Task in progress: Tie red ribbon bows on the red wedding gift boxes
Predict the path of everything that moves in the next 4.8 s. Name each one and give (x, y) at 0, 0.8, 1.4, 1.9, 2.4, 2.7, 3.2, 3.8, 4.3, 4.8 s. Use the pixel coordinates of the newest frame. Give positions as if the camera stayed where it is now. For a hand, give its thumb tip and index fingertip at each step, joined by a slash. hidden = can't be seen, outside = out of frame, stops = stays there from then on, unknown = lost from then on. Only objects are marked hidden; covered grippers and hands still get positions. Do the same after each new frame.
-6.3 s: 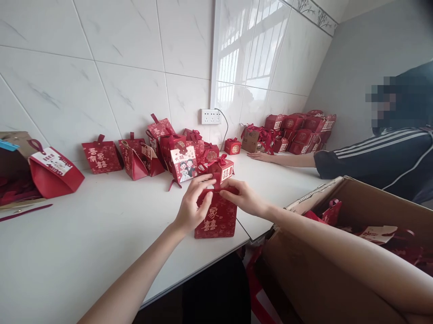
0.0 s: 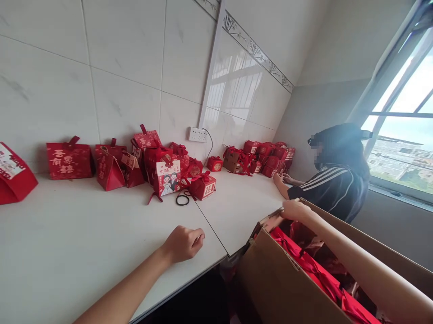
red house-shaped gift box with ribbon bow: (202, 186) (204, 193) (198, 226) (202, 223) (202, 228) stops
left hand: (200, 236)/(202, 241) (177, 210)/(182, 216) (191, 215)/(189, 200) (201, 229)/(189, 205) (197, 219)/(198, 212) (194, 220)/(204, 216) (199, 218)/(205, 215) (196, 216)/(205, 215) (199, 216)/(205, 216) (190, 208)/(182, 208)
right hand: (273, 204)/(276, 204) (209, 203)/(207, 176) (213, 219)/(204, 204) (217, 203)/(217, 210) (215, 218)/(225, 225) (218, 238)/(224, 250) (206, 253)/(221, 243) (201, 244)/(213, 259) (206, 204)/(219, 220) (204, 212)/(216, 220)

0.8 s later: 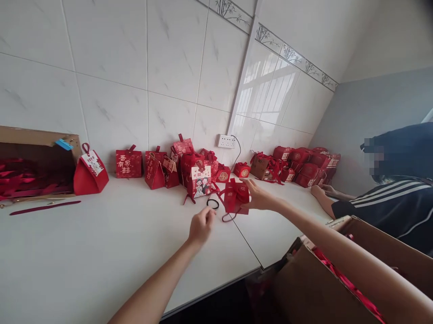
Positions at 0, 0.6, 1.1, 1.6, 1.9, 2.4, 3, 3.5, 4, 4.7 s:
red house-shaped gift box with ribbon bow: (236, 197) (232, 229) (235, 227) (237, 232) stops
left hand: (211, 211)/(215, 217) (225, 217)/(222, 203) (235, 233)/(221, 208) (231, 222)/(231, 215) (228, 222)/(237, 220) (233, 222)/(238, 219) (230, 220)/(238, 219) (233, 219)/(238, 220) (225, 210)/(216, 209) (230, 218)/(221, 232)
right hand: (241, 208)/(238, 181) (245, 225)/(236, 209) (250, 209)/(250, 216) (249, 223)/(260, 233) (253, 245)/(261, 258) (243, 257)/(256, 250) (237, 248)/(249, 265) (241, 208)/(254, 227) (237, 217)/(249, 226) (239, 220)/(249, 227)

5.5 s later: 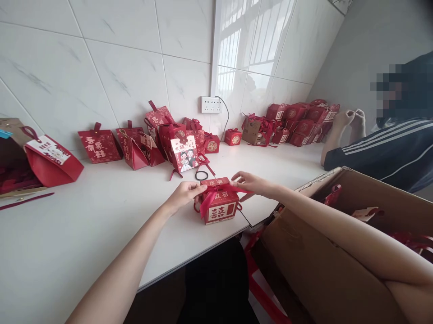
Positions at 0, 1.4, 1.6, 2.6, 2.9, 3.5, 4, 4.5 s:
red house-shaped gift box with ribbon bow: (219, 201) (217, 177) (223, 171) (382, 209) (316, 206) (328, 202) (338, 199) (367, 198)
left hand: (208, 186)/(199, 198) (186, 170)/(185, 176) (186, 176)/(184, 183) (217, 203)/(212, 205) (217, 203)/(212, 206) (216, 210)/(213, 213) (216, 205)/(213, 210) (216, 205)/(211, 208)
right hand: (225, 185)/(230, 183) (222, 190)/(228, 157) (242, 161)/(232, 167) (414, 216)/outside (325, 220)/(335, 204) unknown

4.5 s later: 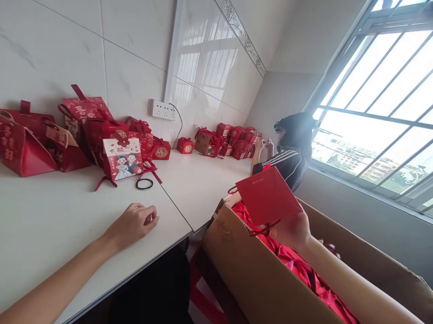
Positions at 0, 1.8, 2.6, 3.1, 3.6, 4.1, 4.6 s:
red house-shaped gift box with ribbon bow: (268, 198) hidden hidden hidden (244, 207) stops
red triangular gift box with white picture card and loop handle: outside outside outside outside (18, 201) (134, 193) (130, 182)
left hand: (158, 218)/(152, 222) (150, 215)/(148, 221) outside outside (69, 195)/(65, 179) (162, 219)/(168, 197) (152, 191)/(152, 187)

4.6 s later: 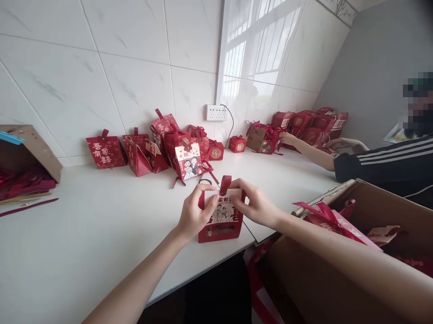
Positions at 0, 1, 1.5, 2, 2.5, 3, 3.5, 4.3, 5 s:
red triangular gift box with white picture card and loop handle: (221, 216) (233, 222) (233, 223) (233, 223) (234, 225) (233, 226) (234, 225) (234, 226) (231, 228)
left hand: (216, 194)/(216, 190) (217, 198)/(231, 185) stops
right hand: (234, 198)/(229, 197) (233, 200)/(229, 199) (233, 201)/(231, 205) (232, 198)/(231, 194) (234, 196)/(232, 197) (233, 197)/(235, 194) (233, 197)/(237, 197) (234, 198)/(236, 197) (231, 203)/(231, 207)

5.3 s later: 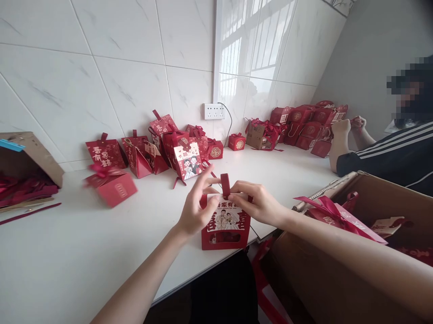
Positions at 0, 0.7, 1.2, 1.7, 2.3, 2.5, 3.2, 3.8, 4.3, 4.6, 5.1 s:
red triangular gift box with white picture card and loop handle: (226, 222) (244, 186) (223, 186) (224, 179) (240, 206) (239, 208) (237, 208) (237, 208) (237, 209) (237, 209) (234, 222)
left hand: (218, 195)/(214, 168) (225, 208)/(213, 184) (210, 205)/(193, 166) (197, 186)/(199, 176) (223, 229)/(224, 198) (222, 228)/(222, 200) (222, 224)/(224, 204) (224, 225)/(224, 203) (223, 222)/(225, 204) (223, 222)/(223, 203) (223, 204)/(231, 191)
right hand: (230, 195)/(231, 201) (255, 162)/(254, 157) (235, 188)/(248, 193) (250, 168)/(249, 169) (245, 170)/(249, 179) (242, 175)/(247, 181) (239, 178)/(240, 187) (239, 177)/(240, 185) (236, 184)/(240, 188) (237, 181)/(241, 189) (233, 190)/(235, 196)

